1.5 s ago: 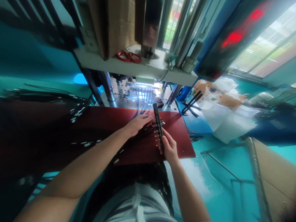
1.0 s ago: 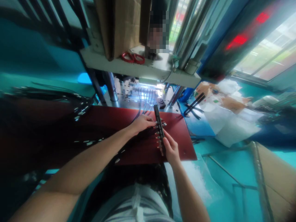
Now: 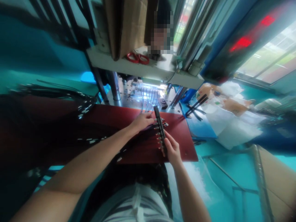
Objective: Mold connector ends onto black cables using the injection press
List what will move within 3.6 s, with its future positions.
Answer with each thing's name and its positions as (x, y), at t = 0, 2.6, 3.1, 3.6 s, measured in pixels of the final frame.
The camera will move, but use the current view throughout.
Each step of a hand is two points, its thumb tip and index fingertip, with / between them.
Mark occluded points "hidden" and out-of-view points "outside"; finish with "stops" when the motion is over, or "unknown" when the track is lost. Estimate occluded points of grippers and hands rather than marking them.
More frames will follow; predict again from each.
dark metal connector jig bar: hidden hidden (166, 104) (193, 122)
bunch of black cables: (147, 105) (143, 104) (154, 114) (179, 162)
left hand: (155, 120)/(151, 122) (151, 96)/(154, 93) (163, 104)/(168, 108) (180, 170)/(175, 176)

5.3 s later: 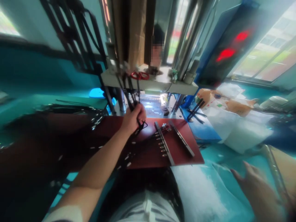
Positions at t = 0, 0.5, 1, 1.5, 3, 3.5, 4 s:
dark metal connector jig bar: (164, 143) (164, 143) (164, 143) (156, 126) hidden hidden hidden
bunch of black cables: (134, 108) (94, 105) hidden hidden hidden hidden hidden
bunch of black cables: (136, 145) (136, 145) (136, 145) (135, 148) (136, 109) (141, 110) (140, 112)
left hand: (143, 105)/(142, 113) (96, 96)/(106, 106) unknown
right hand: (230, 163)/(234, 157) (124, 153)/(128, 142) (128, 143)/(128, 145) (151, 142)/(148, 135) unknown

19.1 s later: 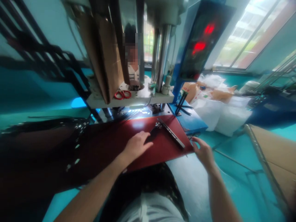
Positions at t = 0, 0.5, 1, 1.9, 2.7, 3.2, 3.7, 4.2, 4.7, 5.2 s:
dark metal connector jig bar: (172, 134) (172, 134) (172, 134) (174, 134) (173, 137) (176, 136) (171, 134) (164, 134) stops
bunch of black cables: (147, 139) (147, 139) (147, 139) (151, 134) (156, 151) (161, 151) (157, 146) (156, 148) (153, 144) (155, 148)
left hand: (151, 143)/(151, 137) (149, 125)/(147, 127) (143, 136)/(138, 130) (154, 137)/(153, 135) (160, 151)/(159, 155) (168, 152)/(167, 151) (165, 146)/(162, 149) (167, 149)/(165, 152) (160, 142)/(159, 148) (163, 147)/(162, 148)
right hand: (193, 142)/(190, 138) (174, 137)/(170, 134) (139, 109)/(139, 113) (171, 134)/(171, 130) (169, 151)/(165, 139) (170, 152)/(167, 139) (170, 135)/(169, 140) (166, 138)/(162, 138) (167, 137)/(162, 137) (166, 138)/(163, 134)

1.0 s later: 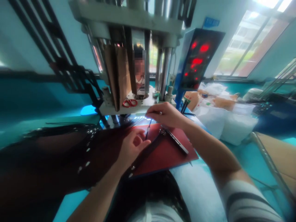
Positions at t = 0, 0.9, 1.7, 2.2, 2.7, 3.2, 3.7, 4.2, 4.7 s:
dark metal connector jig bar: (177, 141) (177, 140) (176, 141) (179, 140) (174, 139) (168, 139) stops
bunch of black cables: (148, 150) (155, 140) (160, 156) (165, 157) (161, 151) (160, 153) (157, 150) (159, 153) (157, 153)
left hand: (148, 139)/(144, 134) (158, 143)/(157, 141) (164, 155)/(163, 160) (171, 157)/(171, 156) (169, 151)/(166, 154) (170, 154)/(169, 157) (164, 147)/(163, 153) (167, 152)/(166, 153) (166, 148)/(164, 154)
right hand: (147, 115)/(147, 118) (174, 140)/(174, 136) (172, 156)/(168, 144) (174, 157)/(171, 144) (173, 141)/(172, 146) (170, 143)/(166, 143) (170, 142)/(166, 143) (170, 143)/(166, 139) (170, 144)/(167, 140)

